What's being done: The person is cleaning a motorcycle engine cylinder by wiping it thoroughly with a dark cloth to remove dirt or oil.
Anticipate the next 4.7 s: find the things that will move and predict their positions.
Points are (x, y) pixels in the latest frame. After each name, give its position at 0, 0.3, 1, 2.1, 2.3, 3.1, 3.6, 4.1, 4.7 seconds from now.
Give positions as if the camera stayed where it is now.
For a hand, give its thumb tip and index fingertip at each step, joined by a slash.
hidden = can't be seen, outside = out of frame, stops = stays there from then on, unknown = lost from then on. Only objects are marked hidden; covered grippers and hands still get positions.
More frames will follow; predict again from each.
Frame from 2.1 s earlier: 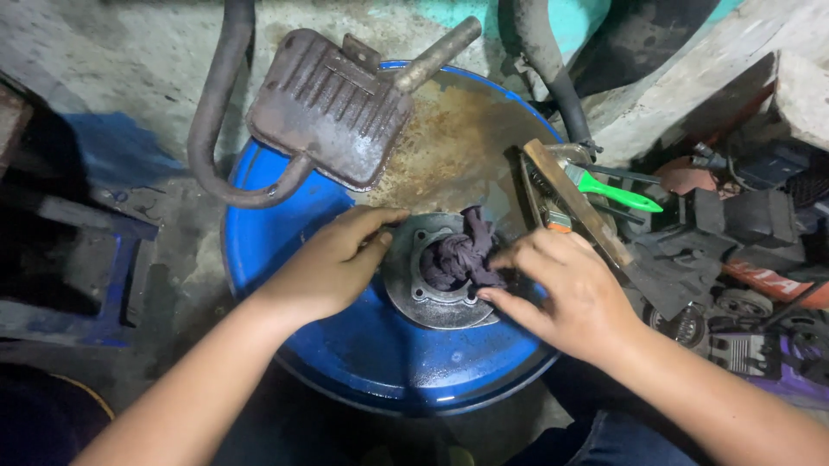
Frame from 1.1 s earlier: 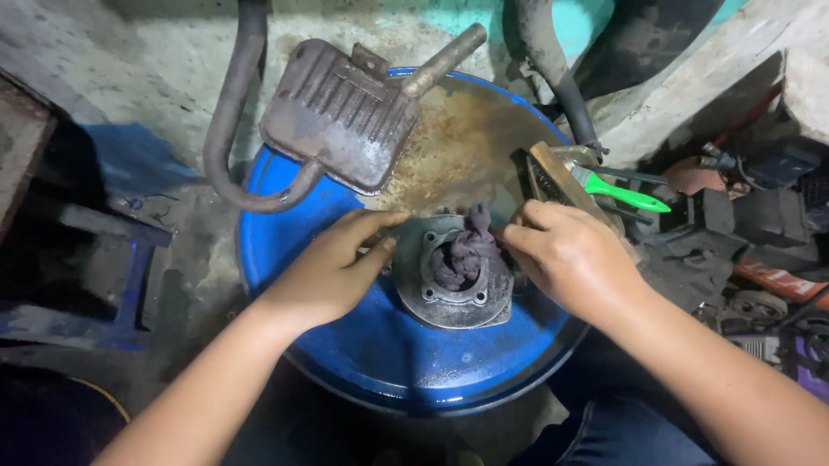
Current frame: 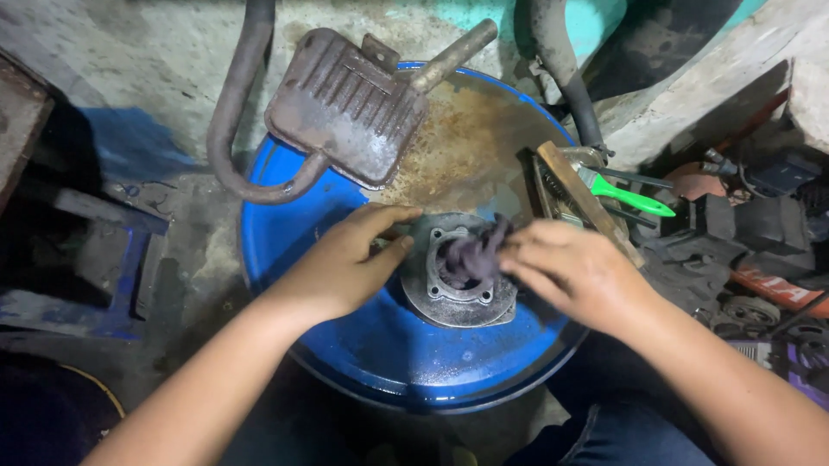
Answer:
dark purple cloth: (475, 254) (468, 251) (472, 257) (464, 260) (464, 259) (475, 254) (479, 256) (479, 232) (471, 209)
left hand: (410, 238)/(419, 210) (410, 235)/(420, 208) (409, 238)/(418, 210) (416, 238)/(422, 211) (415, 237)/(420, 212) (411, 239)/(423, 211) (456, 269)/(462, 212) (467, 244)/(460, 217) (425, 183)/(433, 165)
right hand: (507, 267)/(503, 266) (496, 261)/(497, 252) (510, 282)/(509, 281) (500, 281)/(518, 289) (499, 280)/(517, 291) (522, 256)/(510, 244) (511, 252)/(504, 232) (508, 215)/(501, 190) (467, 193)/(463, 173)

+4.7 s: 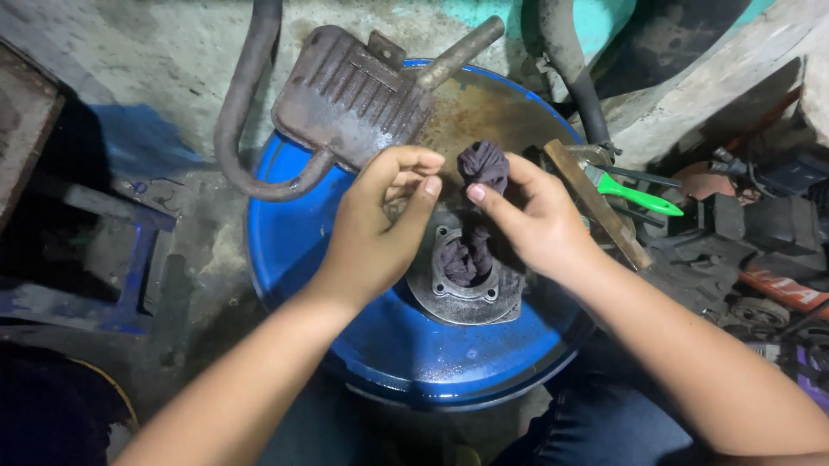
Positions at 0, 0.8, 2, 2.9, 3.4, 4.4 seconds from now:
dark purple cloth: (477, 207) (474, 218) (462, 226) (465, 215) (468, 209) (482, 223)
left hand: (431, 180)/(440, 162) (454, 160)/(461, 151) (437, 160)/(438, 180) (426, 154)/(422, 167) (436, 180)/(451, 145) (428, 153)/(441, 137)
right hand: (473, 191)/(469, 171) (465, 198)/(459, 190) (472, 170)/(476, 173) (463, 191)/(471, 167) (467, 172)/(460, 172) (484, 190)/(482, 157)

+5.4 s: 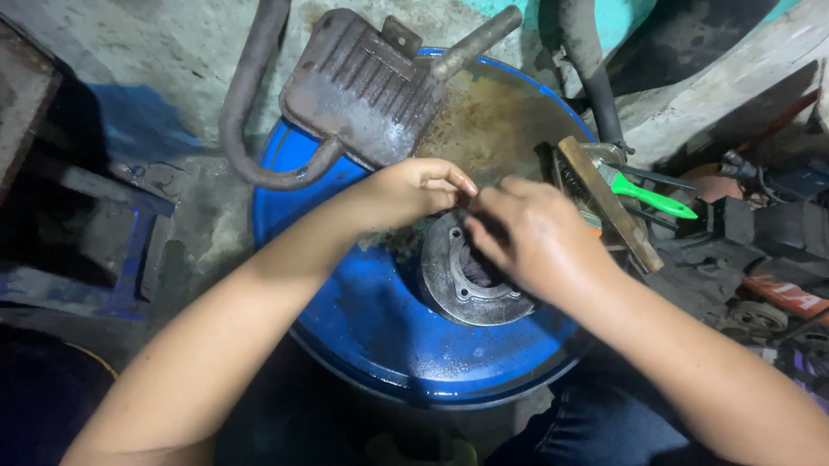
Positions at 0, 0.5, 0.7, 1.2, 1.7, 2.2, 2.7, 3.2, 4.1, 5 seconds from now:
dark purple cloth: (478, 252) (480, 248) (471, 251) (464, 248) (467, 248) (473, 248) (474, 248) (481, 251) (457, 252) (450, 267)
left hand: (456, 197)/(476, 187) (472, 194)/(486, 192) (482, 169)/(506, 200) (459, 140)/(506, 179) (449, 131)/(515, 177) (446, 132)/(508, 174) (447, 132)/(508, 178) (447, 132)/(504, 177) (444, 132)/(515, 188) (462, 137)/(513, 195)
right hand: (470, 226)/(485, 219) (486, 223)/(490, 213) (450, 242)/(452, 236) (451, 240)/(455, 233) (457, 238)/(466, 236) (473, 223)/(479, 219) (475, 221)/(482, 214) (490, 223)/(493, 214) (443, 255)/(450, 252) (428, 298)/(437, 300)

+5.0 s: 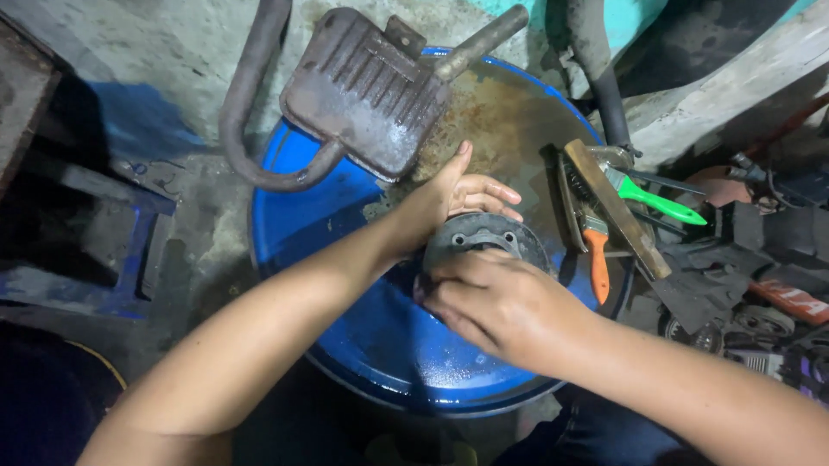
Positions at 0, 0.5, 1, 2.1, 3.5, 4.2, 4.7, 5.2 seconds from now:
dark purple cloth: (453, 274) (480, 286) (481, 260) (479, 263) (477, 241) (477, 228) (442, 264) (471, 294)
right hand: (431, 306)/(440, 307) (489, 340)/(500, 334) (474, 226)/(486, 221) (424, 346)/(417, 338) (474, 241)/(480, 235) (456, 272)/(491, 247) (452, 377)/(433, 313) (462, 385)/(457, 353)

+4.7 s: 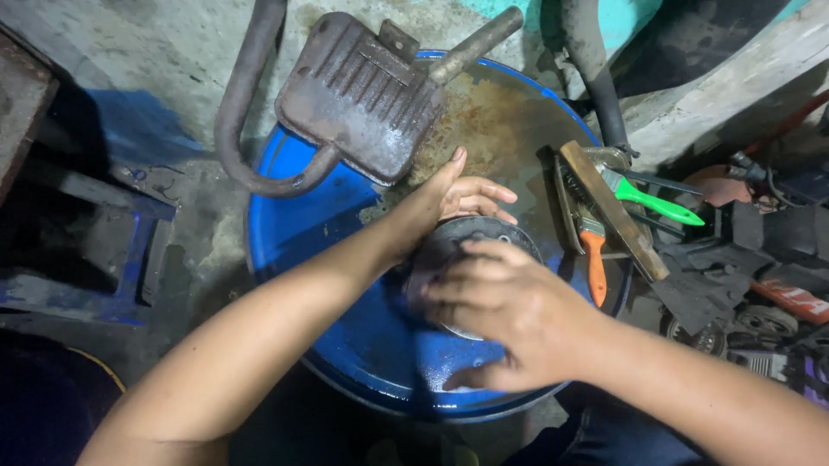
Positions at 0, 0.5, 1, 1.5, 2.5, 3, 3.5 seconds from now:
dark purple cloth: (438, 269) (466, 298) (512, 300) (512, 273) (483, 274) (480, 279) (474, 282)
left hand: (462, 148)/(514, 202) (468, 153)/(515, 204) (465, 152)/(514, 198) (461, 154)/(511, 197) (483, 159)/(507, 187) (481, 169)/(507, 191) (486, 175)/(508, 193)
right hand: (448, 383)/(429, 318) (458, 391)/(452, 358) (515, 351)/(497, 306) (527, 257)/(531, 183) (483, 338)/(469, 312) (480, 323)/(481, 302) (472, 324)/(469, 304)

